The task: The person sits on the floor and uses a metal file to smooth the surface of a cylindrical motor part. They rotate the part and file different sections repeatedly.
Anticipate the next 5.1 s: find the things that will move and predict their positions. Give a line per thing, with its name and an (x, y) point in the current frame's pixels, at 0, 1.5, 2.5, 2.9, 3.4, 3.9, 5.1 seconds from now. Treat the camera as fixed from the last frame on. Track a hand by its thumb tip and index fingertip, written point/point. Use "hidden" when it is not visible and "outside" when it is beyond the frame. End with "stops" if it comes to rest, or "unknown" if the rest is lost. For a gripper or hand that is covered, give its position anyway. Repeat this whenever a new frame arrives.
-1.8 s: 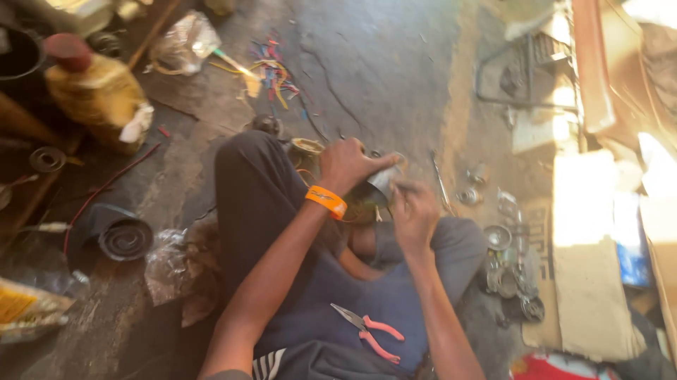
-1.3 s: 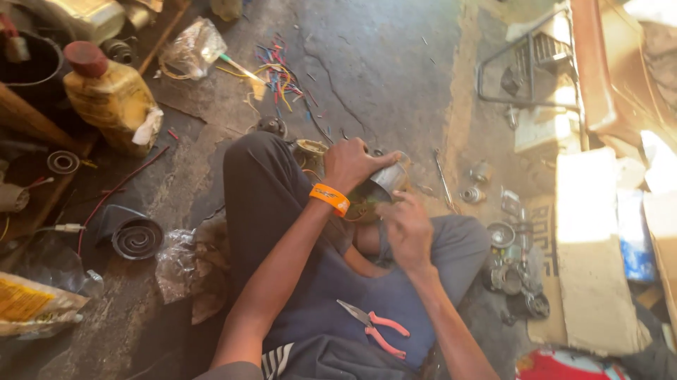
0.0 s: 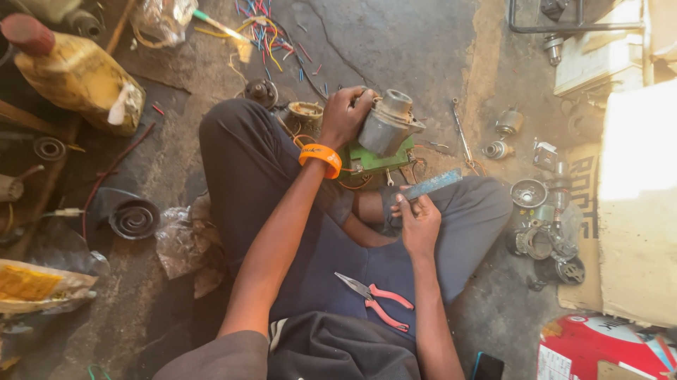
cylindrical metal motor part: (387, 123) (388, 133) (387, 138) (387, 141) (388, 140) stops
flat blue metal file: (428, 187) (429, 140) (428, 140) (434, 148) (458, 143) (444, 137) (441, 142)
left hand: (373, 91)/(373, 95) (387, 101)/(363, 113) (386, 103)/(364, 112) (383, 104)/(363, 115) (385, 105)/(363, 116) (402, 110)/(360, 124) (393, 106)/(364, 114)
right hand: (400, 197)/(402, 188) (399, 154)/(399, 149) (404, 146)/(414, 159) (408, 151)/(407, 147) (422, 146)/(425, 136) (416, 142)/(415, 135) (417, 141)/(415, 135)

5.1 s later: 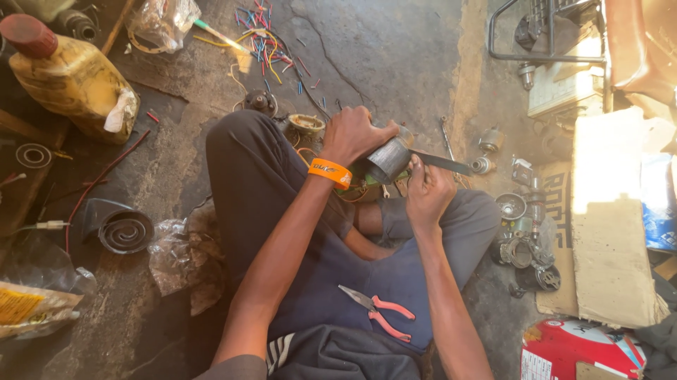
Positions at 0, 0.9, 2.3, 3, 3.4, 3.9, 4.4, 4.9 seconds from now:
flat blue metal file: (440, 163) (434, 167) (438, 175) (434, 170) (438, 177) stops
right hand: (417, 161)/(416, 155) (414, 168)/(412, 159) stops

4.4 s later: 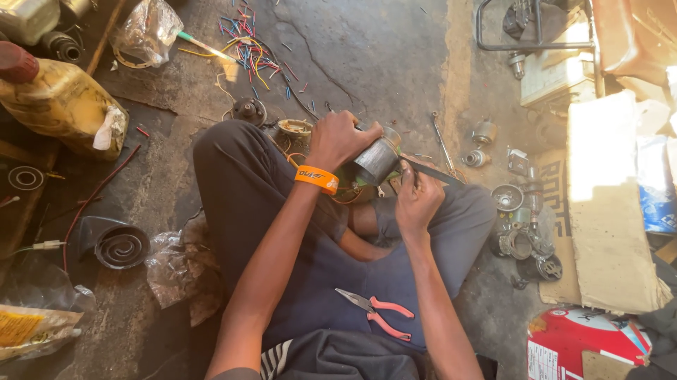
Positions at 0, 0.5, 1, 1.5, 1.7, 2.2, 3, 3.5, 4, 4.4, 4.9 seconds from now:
flat blue metal file: (429, 171) (430, 174) (427, 174) (424, 169) (421, 182) (414, 186) (412, 187) (415, 185) (401, 194) (420, 232) (400, 216)
left hand: (379, 129)/(352, 138) (379, 129)/(351, 138) (378, 131)/(351, 140) (377, 127)/(350, 135) (377, 129)/(350, 138) (376, 128)/(350, 138) (375, 129)/(349, 138) (375, 130)/(349, 138) (376, 129)/(350, 139) (373, 129)/(347, 137) (373, 120)/(344, 122)
right hand: (408, 166)/(407, 156) (406, 170)/(404, 158) (403, 171)/(401, 160) (401, 172)/(401, 159) (397, 178)/(398, 166) (396, 178)/(394, 169) (393, 179)/(390, 171) (393, 179)/(390, 172) (384, 191)/(383, 185) (390, 226)/(385, 219) (373, 220)/(368, 217)

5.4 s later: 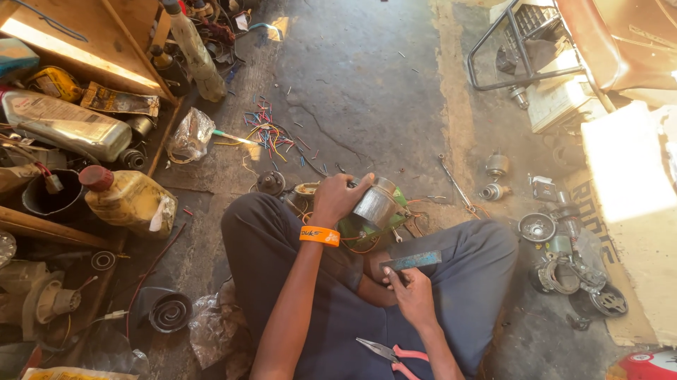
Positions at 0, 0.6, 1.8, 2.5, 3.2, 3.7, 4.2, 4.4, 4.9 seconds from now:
flat blue metal file: (413, 261) (411, 260) (405, 263) (404, 261) (413, 256) (420, 203) (425, 210) (426, 211) (412, 210)
left hand: (372, 178)/(349, 181) (373, 177)/(350, 180) (377, 182)/(341, 151) (370, 177)/(355, 157) (350, 169)/(351, 166) (344, 167)/(347, 175) (346, 170)/(345, 177) (345, 170)/(345, 176) (371, 186)/(346, 194)
right hand: (387, 270)/(385, 270) (387, 269)/(386, 274) (383, 273)/(384, 280) (383, 272)/(386, 281) (388, 266)/(386, 270) (390, 203)/(382, 206) (391, 213)/(384, 220) (395, 210)/(391, 210) (386, 213)/(385, 208)

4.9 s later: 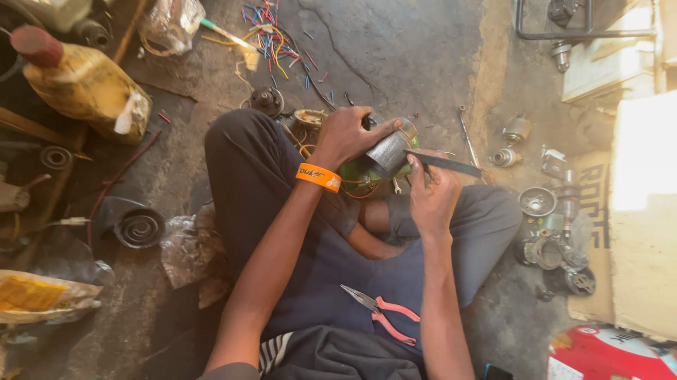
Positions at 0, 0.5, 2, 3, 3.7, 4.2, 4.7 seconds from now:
flat blue metal file: (444, 163) (431, 178) (435, 176) (434, 181) (436, 184) (435, 176) (445, 169)
left hand: (399, 124)/(363, 128) (394, 115)/(373, 118) (399, 116)/(376, 121) (396, 117)/(374, 122) (398, 116)/(377, 110) (398, 117)/(376, 110) (399, 119)/(374, 124)
right hand: (413, 161)/(412, 154) (411, 168)/(407, 159) (411, 177)/(408, 168) (407, 176)/(407, 171) (408, 175)/(406, 168) (407, 172)/(406, 166) (413, 172)/(411, 165)

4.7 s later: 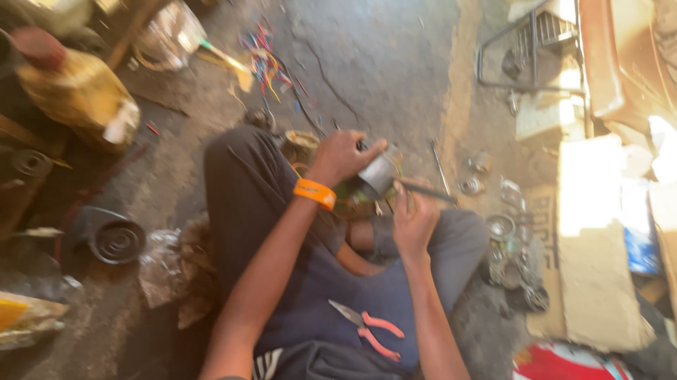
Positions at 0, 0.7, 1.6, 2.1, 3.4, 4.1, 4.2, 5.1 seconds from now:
cylindrical metal motor part: (376, 174) (378, 171) (376, 171) (373, 169) (380, 163) stops
flat blue metal file: (426, 191) (404, 198) (384, 219) (386, 227) (383, 222) (401, 226) (418, 223) (423, 175)
left hand: (384, 146)/(360, 149) (383, 143)/(361, 136) (385, 146)/(354, 146) (371, 144)/(355, 131) (374, 130)/(359, 135) stops
right hand: (398, 193)/(396, 187) (389, 190)/(388, 185) (364, 224)/(363, 219) (360, 232)/(363, 242) (361, 232)/(361, 235) (371, 229)/(369, 242) (384, 220)/(378, 233) (402, 173)/(401, 167)

